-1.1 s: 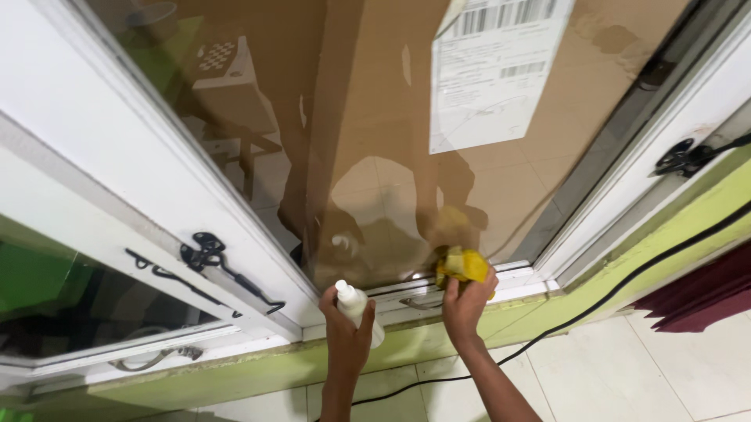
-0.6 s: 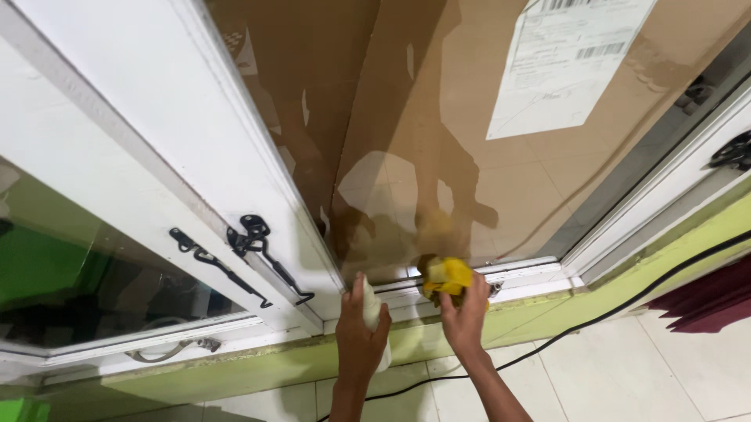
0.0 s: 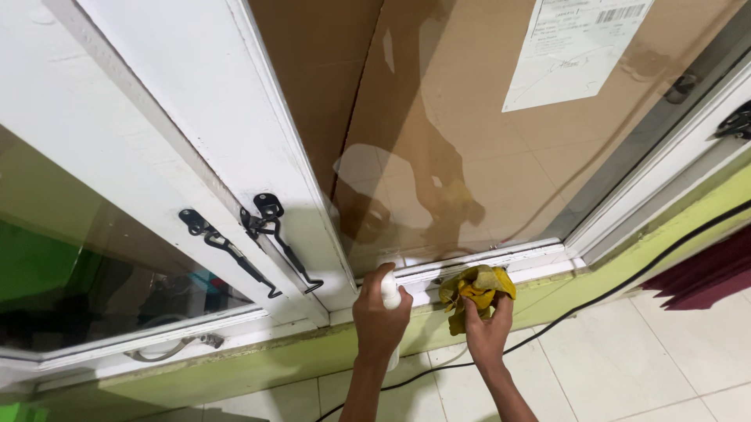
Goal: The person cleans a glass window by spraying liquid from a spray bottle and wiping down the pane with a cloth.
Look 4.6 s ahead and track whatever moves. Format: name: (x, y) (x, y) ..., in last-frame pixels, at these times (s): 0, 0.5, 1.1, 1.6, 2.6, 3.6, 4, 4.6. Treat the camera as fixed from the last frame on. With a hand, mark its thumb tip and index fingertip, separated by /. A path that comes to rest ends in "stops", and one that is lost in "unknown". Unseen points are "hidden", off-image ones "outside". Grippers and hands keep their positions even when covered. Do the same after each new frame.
white spray bottle: (391, 311) (386, 310) (386, 309) (387, 308) (388, 297) (396, 309) (421, 346) (414, 343)
yellow cloth: (476, 293) (469, 291) (470, 291) (468, 294) (456, 286) (447, 289) (428, 292) (412, 290)
left hand: (401, 288)/(392, 263) (399, 290)/(388, 266) (395, 290)/(385, 266) (405, 297)/(396, 283) (385, 278)/(390, 283) (412, 295)/(405, 294) (436, 333)/(447, 324) (423, 316)/(426, 314)
right hand: (467, 298)/(487, 283) (458, 297)/(476, 285) (459, 296)/(477, 284) (456, 299)/(475, 283) (445, 289)/(461, 274) (443, 294)/(457, 275) (427, 314)/(437, 291) (407, 368)/(423, 301)

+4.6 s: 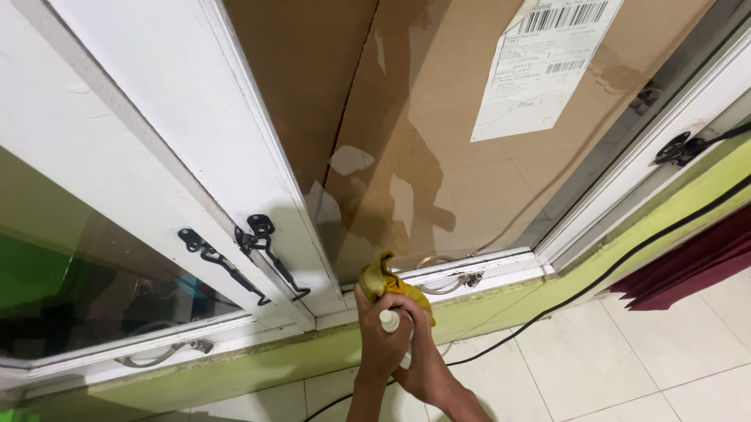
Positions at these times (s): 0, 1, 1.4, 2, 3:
white spray bottle: (395, 338) (428, 329) (429, 319) (464, 297) (497, 285)
yellow cloth: (393, 288) (413, 281) (407, 267) (362, 280) (344, 284)
left hand: (403, 312)/(406, 310) (406, 298)/(391, 273) (417, 283)/(392, 251) (372, 287)/(344, 278) (356, 291)/(330, 283)
right hand: (389, 362)/(403, 298) (419, 339)/(422, 305) (422, 327)/(421, 287) (452, 304)/(453, 273) (480, 279)/(502, 267)

